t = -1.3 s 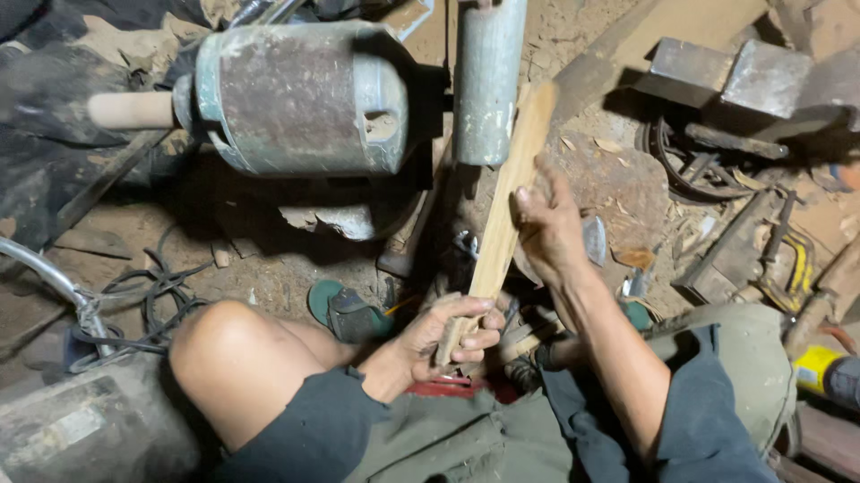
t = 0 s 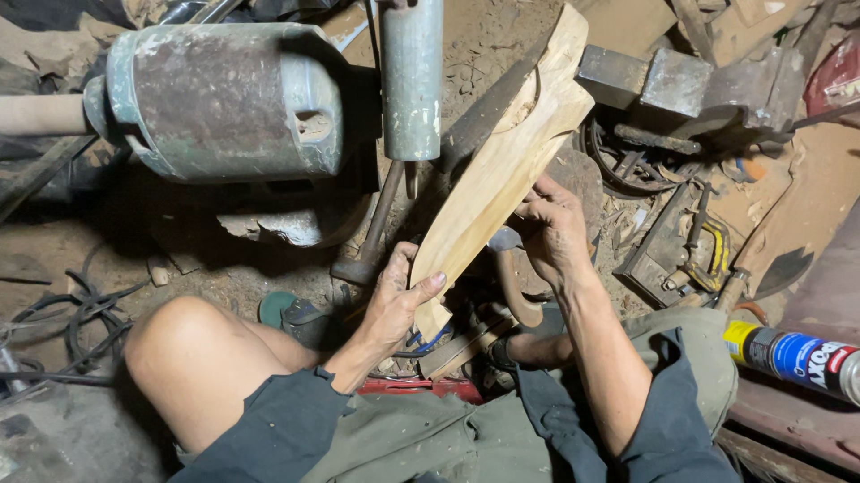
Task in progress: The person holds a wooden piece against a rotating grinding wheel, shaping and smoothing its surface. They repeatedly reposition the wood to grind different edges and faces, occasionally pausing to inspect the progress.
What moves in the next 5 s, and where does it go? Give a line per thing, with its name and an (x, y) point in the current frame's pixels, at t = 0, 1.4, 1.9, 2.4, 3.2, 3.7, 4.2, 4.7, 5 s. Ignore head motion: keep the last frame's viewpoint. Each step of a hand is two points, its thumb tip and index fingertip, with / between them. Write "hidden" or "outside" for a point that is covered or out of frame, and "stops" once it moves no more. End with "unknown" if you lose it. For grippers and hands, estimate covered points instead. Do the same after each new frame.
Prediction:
knife-shaped wooden piece: (494, 181) (503, 182) (461, 235) (453, 254) (460, 262) (434, 241) (427, 243) (434, 271) (456, 254)
left hand: (444, 276)/(430, 263) (448, 280)/(448, 266) (481, 294)/(442, 224) (463, 282)/(437, 239) (444, 248)/(443, 239) (455, 246)/(447, 239) (447, 257)/(445, 250) (459, 297)/(420, 251) (474, 292)/(421, 243)
right hand: (524, 213)/(513, 162) (519, 210)/(517, 174) (478, 238)/(477, 210) (490, 203)/(487, 173) (487, 194)/(482, 157) (442, 168)/(436, 145) (432, 178)/(428, 155) (454, 220)/(457, 182) (494, 215)/(479, 180)

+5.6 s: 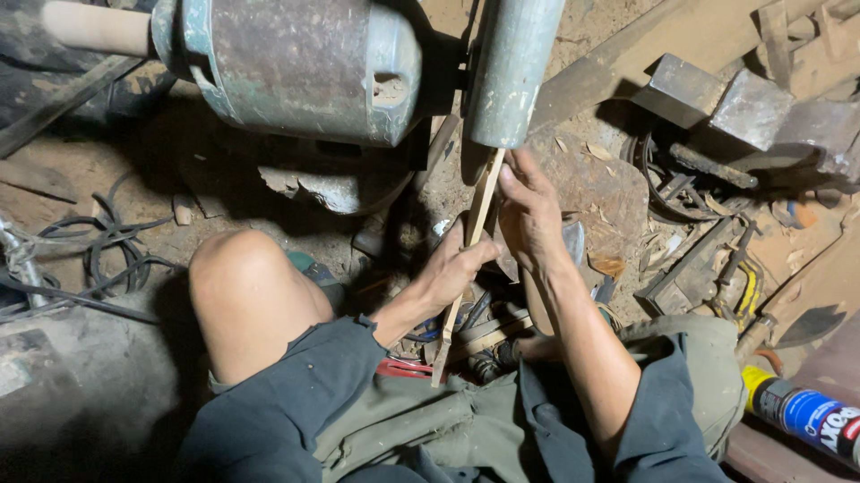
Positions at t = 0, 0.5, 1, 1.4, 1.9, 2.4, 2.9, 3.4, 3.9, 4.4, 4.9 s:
knife-shaped wooden piece: (476, 239) (471, 221) (469, 221) (482, 244) (535, 234) (534, 190) (571, 122) (558, 60) (481, 177) (479, 182) (473, 191)
left hand: (495, 249)/(489, 241) (495, 229)/(484, 240) (489, 234)/(476, 241) (495, 289)/(460, 235) (488, 283)/(500, 264) (494, 285)/(491, 247) (497, 260)/(497, 227) (498, 228)/(497, 212) (490, 212)/(485, 212) (488, 215)/(484, 209) (475, 261)/(471, 243)
right hand: (500, 170)/(497, 136) (494, 156)/(491, 135) (493, 156)/(491, 133) (544, 199)/(524, 169) (581, 196)/(579, 171) (565, 193)/(567, 170) (581, 160)/(586, 111) (537, 117)/(556, 59) (513, 105)/(533, 54) (509, 117)/(517, 78) (497, 158)/(501, 126)

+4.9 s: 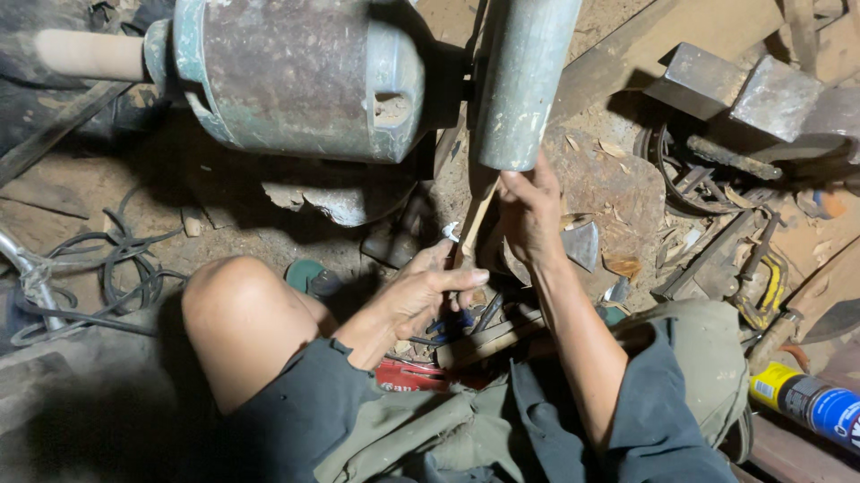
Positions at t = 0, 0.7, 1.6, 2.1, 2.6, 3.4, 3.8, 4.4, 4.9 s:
knife-shaped wooden piece: (480, 204) (491, 191) (486, 202) (581, 97) (495, 198) (489, 201) (487, 207) (524, 191) (493, 203)
left hand: (482, 276)/(478, 256) (503, 222)/(496, 226) (490, 269)/(480, 270) (521, 262)/(509, 216) (509, 224)/(504, 225) (503, 256)/(492, 250) (498, 280)/(487, 276) (520, 271)/(470, 215) (505, 238)/(499, 231)
right hand: (504, 169)/(507, 136) (518, 116)/(514, 85) (502, 156)/(498, 148) (575, 129)/(557, 124) (531, 102)/(522, 85) (507, 137)/(501, 115) (500, 161)/(499, 129) (568, 169)/(532, 156) (524, 125)/(519, 110)

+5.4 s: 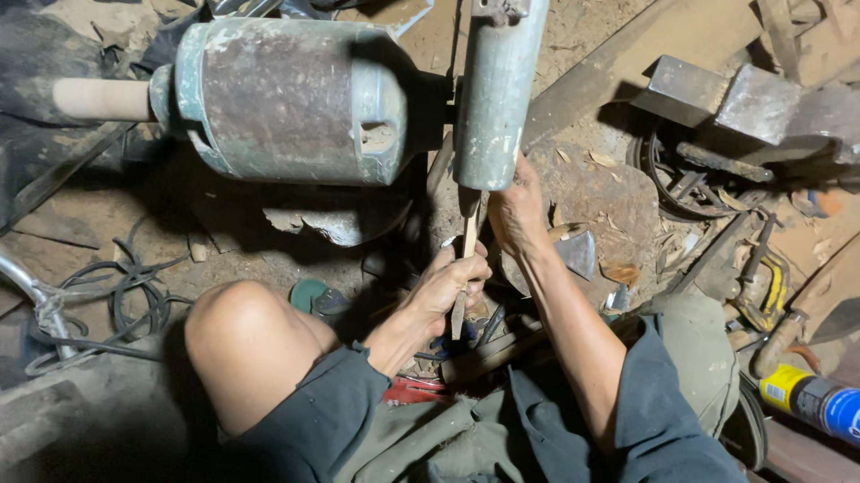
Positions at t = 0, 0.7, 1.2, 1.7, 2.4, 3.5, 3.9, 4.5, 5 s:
knife-shaped wooden piece: (473, 217) (468, 244) (493, 234) (519, 208) (627, 249) (540, 238) (541, 244) (520, 230) (485, 211)
left hand: (486, 268)/(483, 254) (480, 310)/(479, 298) (496, 324)/(465, 294) (461, 292)/(455, 263) (460, 285)/(461, 280) (494, 257)/(503, 249) (505, 292)/(499, 259) (525, 320)/(508, 263) (500, 273)/(490, 265)
right hand: (482, 168)/(482, 145) (478, 204)/(477, 172) (532, 233)/(507, 194) (546, 231)/(532, 199) (569, 259)/(574, 246) (559, 269)/(557, 254) (561, 260)/(562, 246) (539, 221)/(537, 171) (499, 169)/(490, 139)

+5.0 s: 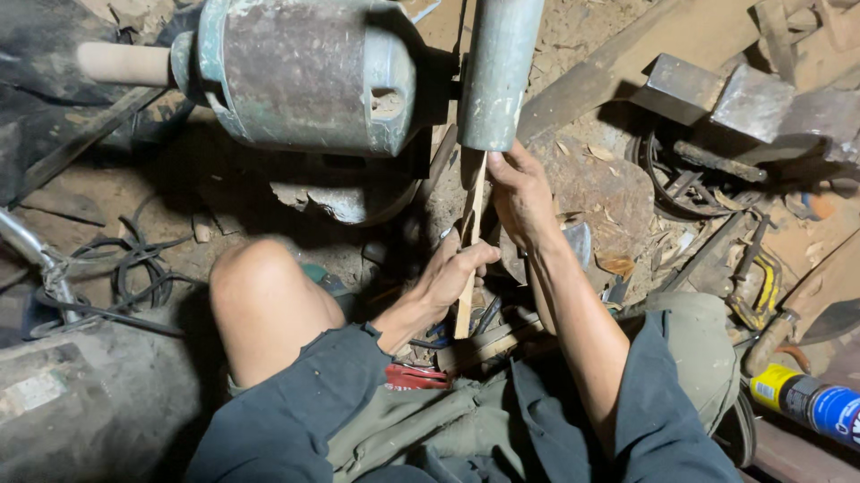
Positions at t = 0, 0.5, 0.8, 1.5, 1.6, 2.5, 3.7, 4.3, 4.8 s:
knife-shaped wooden piece: (478, 195) (490, 185) (487, 181) (471, 202) (468, 205) (465, 219) (462, 234) (464, 220) (460, 256)
left hand: (491, 254)/(482, 249) (513, 246)/(505, 207) (501, 237)/(496, 217) (485, 271)/(475, 268) (484, 276)/(475, 274) (482, 284)/(470, 290) (480, 307)/(470, 309) (483, 284)/(471, 299) (473, 336)/(471, 324)
right hand: (491, 154)/(484, 126) (519, 139)/(498, 137) (504, 138)/(497, 131) (481, 170)/(479, 149) (478, 173)/(475, 152) (472, 181)/(468, 155) (470, 198)/(467, 169) (469, 179)/(464, 157) (466, 228)/(463, 199)

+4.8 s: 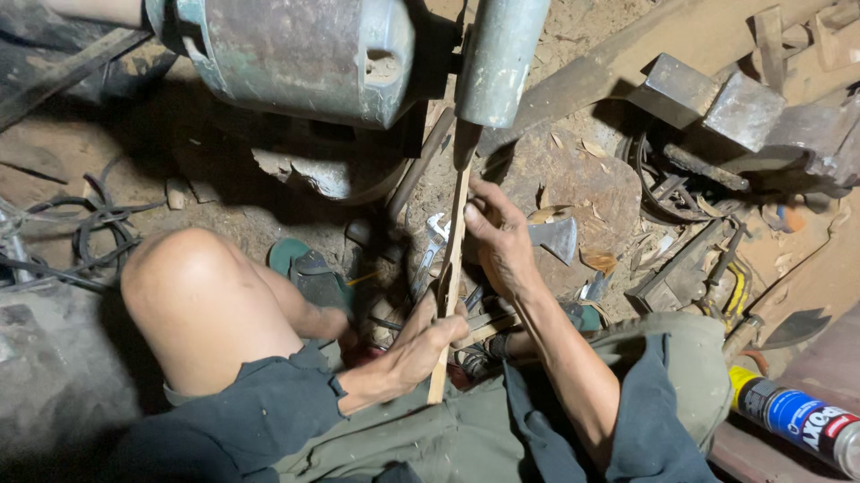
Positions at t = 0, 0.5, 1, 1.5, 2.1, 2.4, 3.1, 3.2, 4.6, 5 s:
knife-shaped wooden piece: (456, 244) (513, 225) (487, 238) (452, 238) (512, 233) (517, 238) (464, 258) (461, 262) (454, 237) (452, 244)
left hand: (463, 326)/(462, 314) (482, 337)/(436, 263) (479, 319)/(448, 261) (465, 281)/(451, 284) (496, 234)/(532, 245) (501, 240)/(536, 249) (469, 323)/(465, 266) (471, 327)/(454, 264) (465, 296)/(458, 277) (462, 298)/(455, 263)
right hand: (464, 215)/(462, 185) (567, 202)/(526, 173) (516, 211)/(539, 154) (470, 167)/(474, 128) (506, 158)/(508, 125) (507, 170)/(502, 132) (488, 188)/(501, 137) (483, 209)/(503, 142) (478, 159)/(471, 136) (472, 164)/(470, 147)

